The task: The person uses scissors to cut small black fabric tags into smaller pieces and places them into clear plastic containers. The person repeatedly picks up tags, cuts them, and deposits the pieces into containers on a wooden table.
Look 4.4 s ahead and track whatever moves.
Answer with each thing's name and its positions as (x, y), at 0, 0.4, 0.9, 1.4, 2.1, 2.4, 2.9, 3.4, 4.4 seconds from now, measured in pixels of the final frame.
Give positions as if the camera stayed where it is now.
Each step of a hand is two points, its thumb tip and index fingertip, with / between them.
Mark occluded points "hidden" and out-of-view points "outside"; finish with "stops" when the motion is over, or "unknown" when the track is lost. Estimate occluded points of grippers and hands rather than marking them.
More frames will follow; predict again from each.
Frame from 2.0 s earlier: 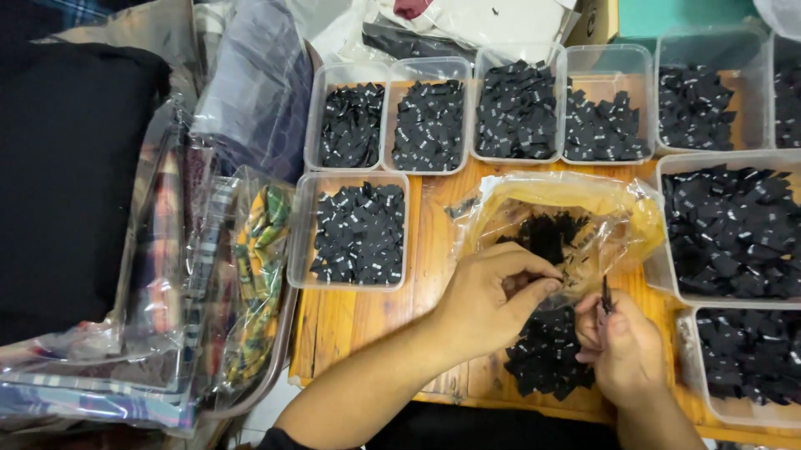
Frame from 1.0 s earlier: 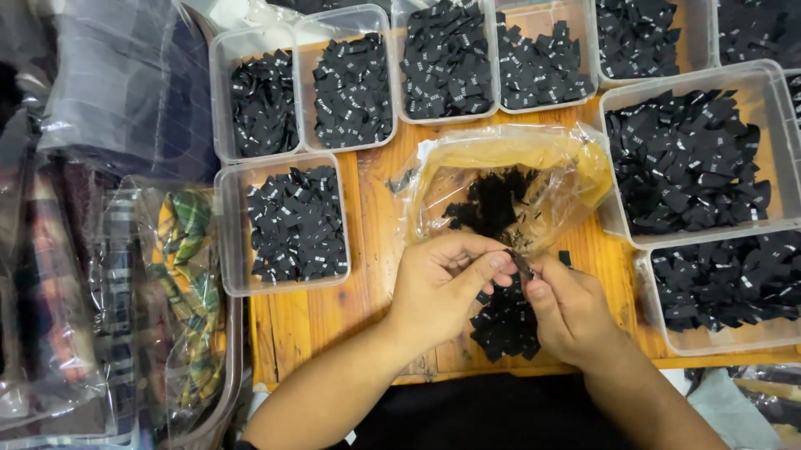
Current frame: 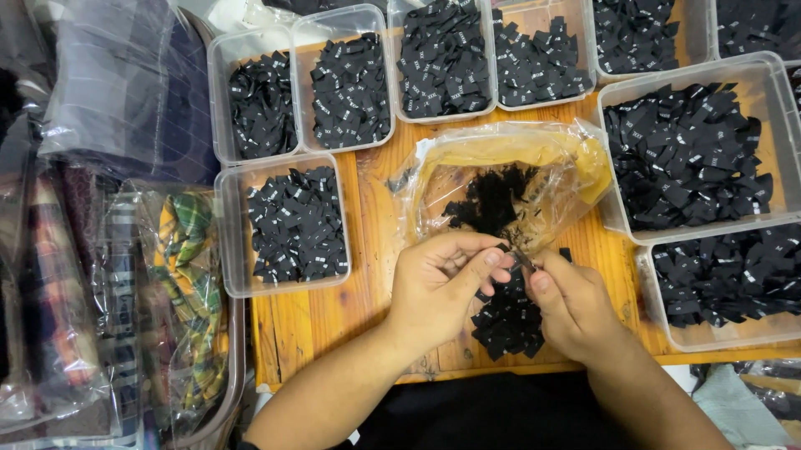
small black fabric tag: (516, 256) (493, 245) (477, 251) (506, 259) (513, 259) stops
left hand: (496, 253)/(503, 243) (483, 243)/(489, 228) (475, 254)/(490, 228) (496, 254)/(500, 232) (504, 257)/(505, 238) (506, 258)/(505, 241) (506, 258)/(509, 247) (507, 266)/(512, 256) (503, 265)/(506, 259)

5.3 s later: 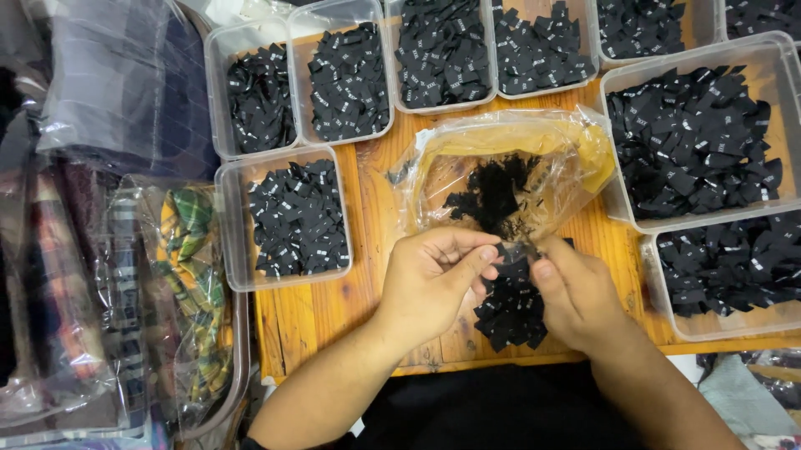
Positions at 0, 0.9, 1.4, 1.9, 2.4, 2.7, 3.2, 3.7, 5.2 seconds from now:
pink-handled thread snips: (536, 254) (575, 254) (582, 250) (582, 251) (580, 250) (580, 249) (581, 242) (573, 240) (577, 254)
small black fabric tag: (511, 251) (303, 238) hidden hidden hidden hidden hidden hidden hidden
left hand: (489, 252)/(497, 241) (294, 237)/(301, 225) (298, 233)/(302, 218) (296, 230)/(294, 221) (293, 234)/(301, 227) (281, 234)/(286, 215) (231, 155)/(218, 138) (228, 149)/(237, 128) (257, 266)/(287, 250)
right hand: (544, 252)/(533, 277) (572, 266)/(551, 243) (581, 260)/(559, 241) (579, 262)/(558, 238) (578, 263)/(555, 239) (579, 260)/(555, 238) (578, 253)/(558, 235) (570, 254)/(549, 232) (572, 266)/(560, 245)

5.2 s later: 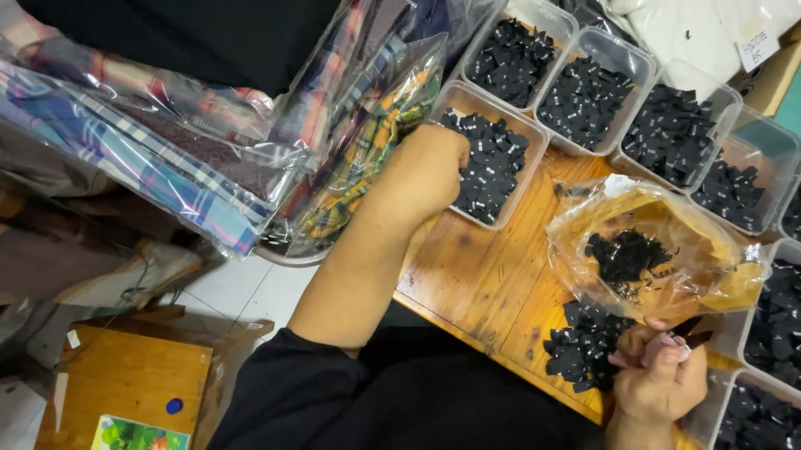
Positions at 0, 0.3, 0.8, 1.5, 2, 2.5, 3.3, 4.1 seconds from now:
pink-handled thread snips: (673, 342) (673, 343) (673, 344) (652, 357) outside (797, 437) (635, 348) (631, 336)
left hand: (432, 169)/(458, 176) (448, 187)/(468, 178) (472, 164)/(475, 169) (648, 318)/(686, 296) (657, 333)/(680, 308) (498, 174)/(507, 156) (474, 186)/(497, 166) (472, 179)/(465, 172)
right hand: (673, 347)/(652, 329) (672, 349)/(653, 333) (672, 351)/(654, 339) (616, 340)/(628, 332) (771, 426)/(767, 434) (750, 405)/(778, 410) (601, 332)/(622, 318) (602, 316)/(616, 310)

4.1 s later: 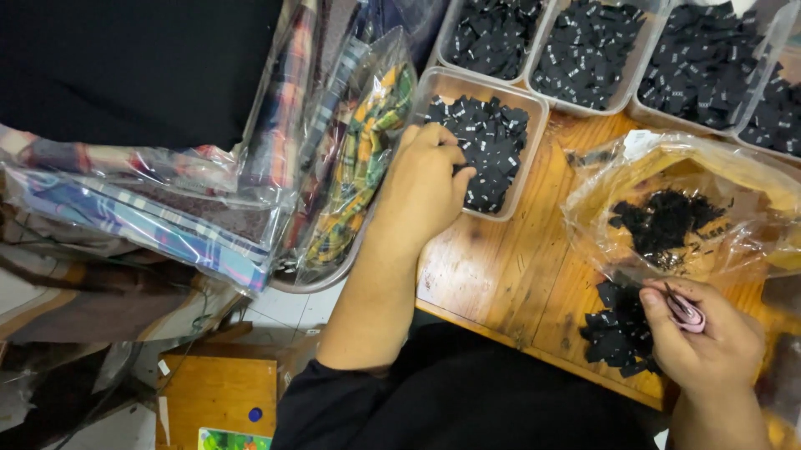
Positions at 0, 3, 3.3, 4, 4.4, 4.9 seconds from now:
pink-handled thread snips: (683, 311) hidden hidden (727, 364) (724, 363) (715, 375)
left hand: (470, 170)/(463, 162) (628, 313)/(620, 320) (617, 316)/(605, 318) (626, 323)/(633, 316) (625, 319)/(628, 321) (643, 338)/(636, 336)

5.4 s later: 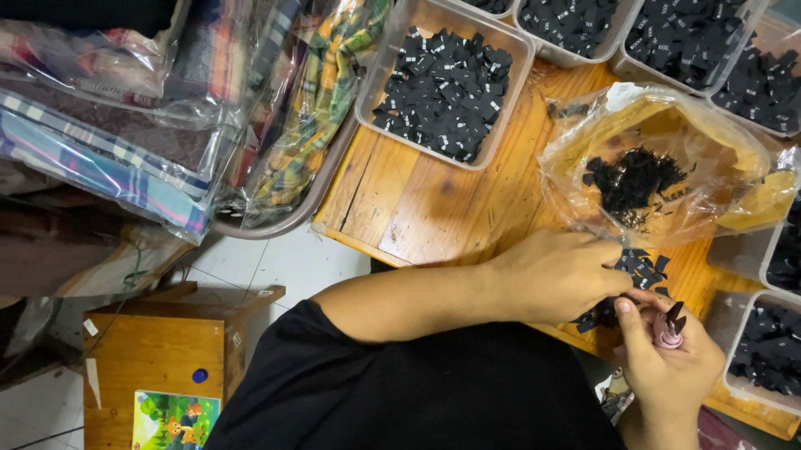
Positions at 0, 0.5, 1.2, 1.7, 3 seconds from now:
pink-handled thread snips: (670, 331) (671, 342) (695, 333) (689, 329) (696, 322)
left hand: (612, 291)/(611, 285) (630, 289)/(626, 292) (636, 288)/(644, 280) (645, 304)/(656, 276) (641, 300)/(656, 275)
right hand: (627, 298)/(637, 293) (635, 299)/(644, 297) (646, 301)/(645, 305) (646, 302)/(649, 300) (654, 296)/(651, 296)

